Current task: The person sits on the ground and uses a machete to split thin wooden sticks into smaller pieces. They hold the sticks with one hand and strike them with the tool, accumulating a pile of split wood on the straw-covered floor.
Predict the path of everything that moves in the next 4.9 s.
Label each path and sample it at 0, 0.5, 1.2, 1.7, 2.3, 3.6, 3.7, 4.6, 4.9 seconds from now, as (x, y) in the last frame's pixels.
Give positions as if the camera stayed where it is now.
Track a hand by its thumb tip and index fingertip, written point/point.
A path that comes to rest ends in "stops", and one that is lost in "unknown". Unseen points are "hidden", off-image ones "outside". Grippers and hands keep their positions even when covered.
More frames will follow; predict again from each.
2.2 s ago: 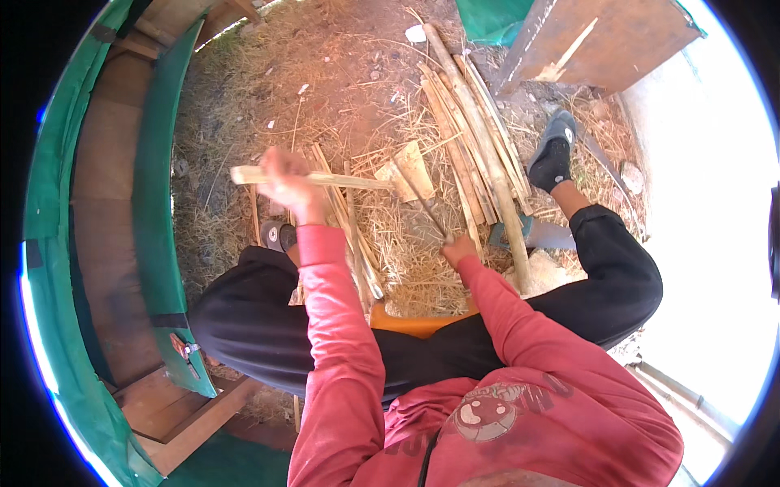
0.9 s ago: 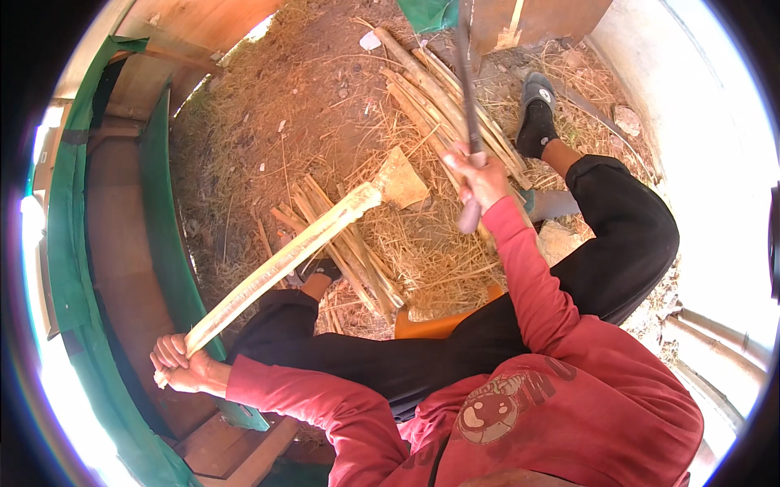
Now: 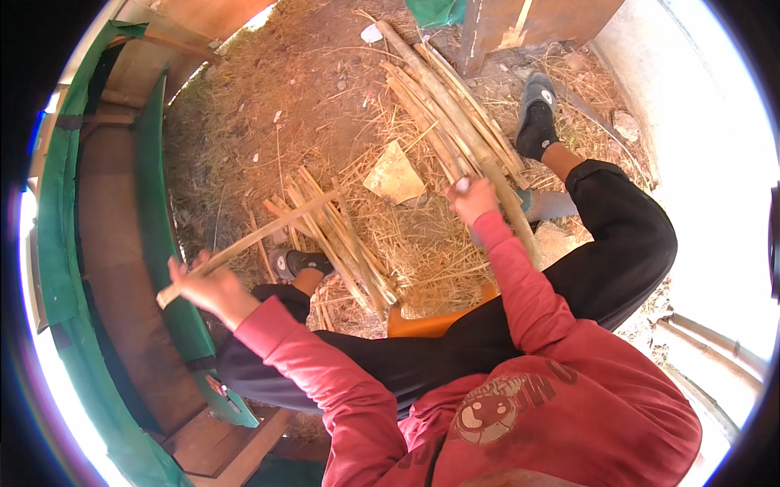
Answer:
machete: (456, 161) (415, 191) (410, 205) (411, 209) (415, 214) (406, 199) (396, 180) (397, 195) (389, 184)
pale split wooden stick: (253, 237) (334, 186) (320, 171) (315, 177) (309, 185) (305, 195) (307, 195) (314, 193) (310, 204)
left hand: (169, 266)/(183, 262) (259, 163)/(292, 184) (264, 145)/(292, 164) (255, 154)/(284, 170) (248, 164)/(275, 179) (251, 176)/(277, 186) (251, 179)/(277, 189) (255, 179)/(282, 182) (253, 192)/(280, 201)
right hand: (446, 190)/(457, 190) (426, 232)/(438, 233) (426, 236)/(437, 238) (427, 241)/(436, 236) (439, 246)/(445, 242) (432, 238)/(440, 236) (423, 232)/(430, 229) (430, 246)/(436, 241) (420, 235)/(428, 235)

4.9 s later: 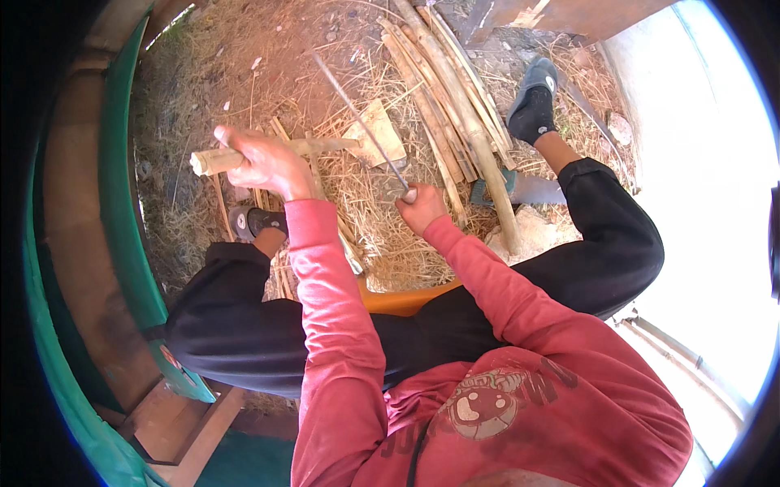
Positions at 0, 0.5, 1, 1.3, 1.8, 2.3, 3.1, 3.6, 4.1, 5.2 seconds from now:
machete: (373, 140) (388, 177) (382, 173) (393, 168) (381, 181) (415, 108) (423, 74) (439, 96) (453, 94) (522, 94)
pale split wooden stick: (285, 149) (278, 149) (270, 153) (272, 158) (275, 164) (243, 171) (257, 217) (245, 214) (299, 193) (299, 193)
split wooden stick with a loose sliver: (431, 141) (431, 141) (431, 141) (431, 141) (431, 141) hidden hidden hidden hidden (390, 143)
left hand: (221, 129)/(251, 142) (231, 129)/(252, 141) (221, 138)/(247, 152) (222, 141)/(236, 151) (232, 147)/(250, 160) (123, 192)/(138, 208) (112, 273)/(135, 294) (113, 174)/(139, 193) (275, 149)/(241, 147) (399, 150)/(391, 144)
right hand: (399, 200)/(407, 200) (416, 216)/(419, 214) (413, 212)/(421, 200) (413, 212)/(419, 217) (405, 217)/(413, 212) (404, 166)/(407, 174) (401, 145)/(409, 152) (424, 150)/(431, 157) (446, 146)/(450, 154) (487, 126)/(483, 134)

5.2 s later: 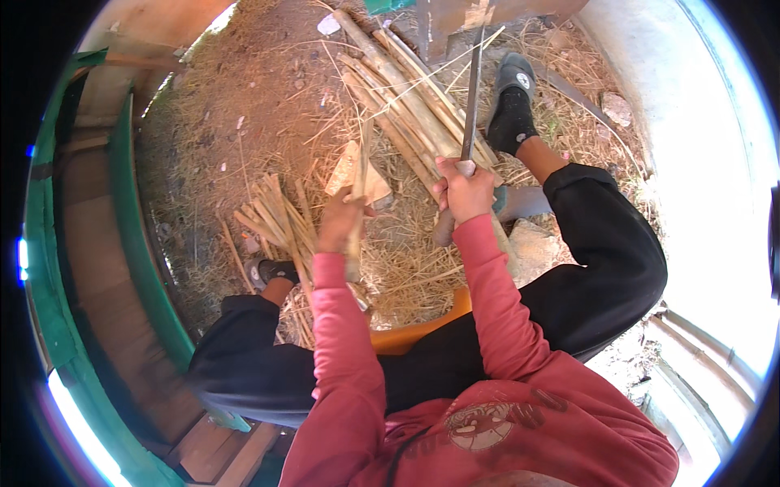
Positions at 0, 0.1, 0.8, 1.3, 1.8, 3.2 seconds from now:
machete: (472, 112) (446, 115) (408, 109) (391, 121) (363, 192) (359, 202)
split wooden stick with a loose sliver: (360, 192) (316, 202) (378, 197) (238, 178) (269, 199) (268, 203)
left hand: (367, 198)/(362, 191) (325, 208)/(320, 194) (332, 187)/(317, 162) (161, 169)/(171, 172) (221, 195)/(252, 204) (238, 194)/(262, 205)
right hand: (439, 160)/(440, 168) (421, 164)/(423, 171) (366, 187)/(370, 184) (389, 197)/(392, 196) (387, 241)/(398, 243) (389, 246)/(401, 240)

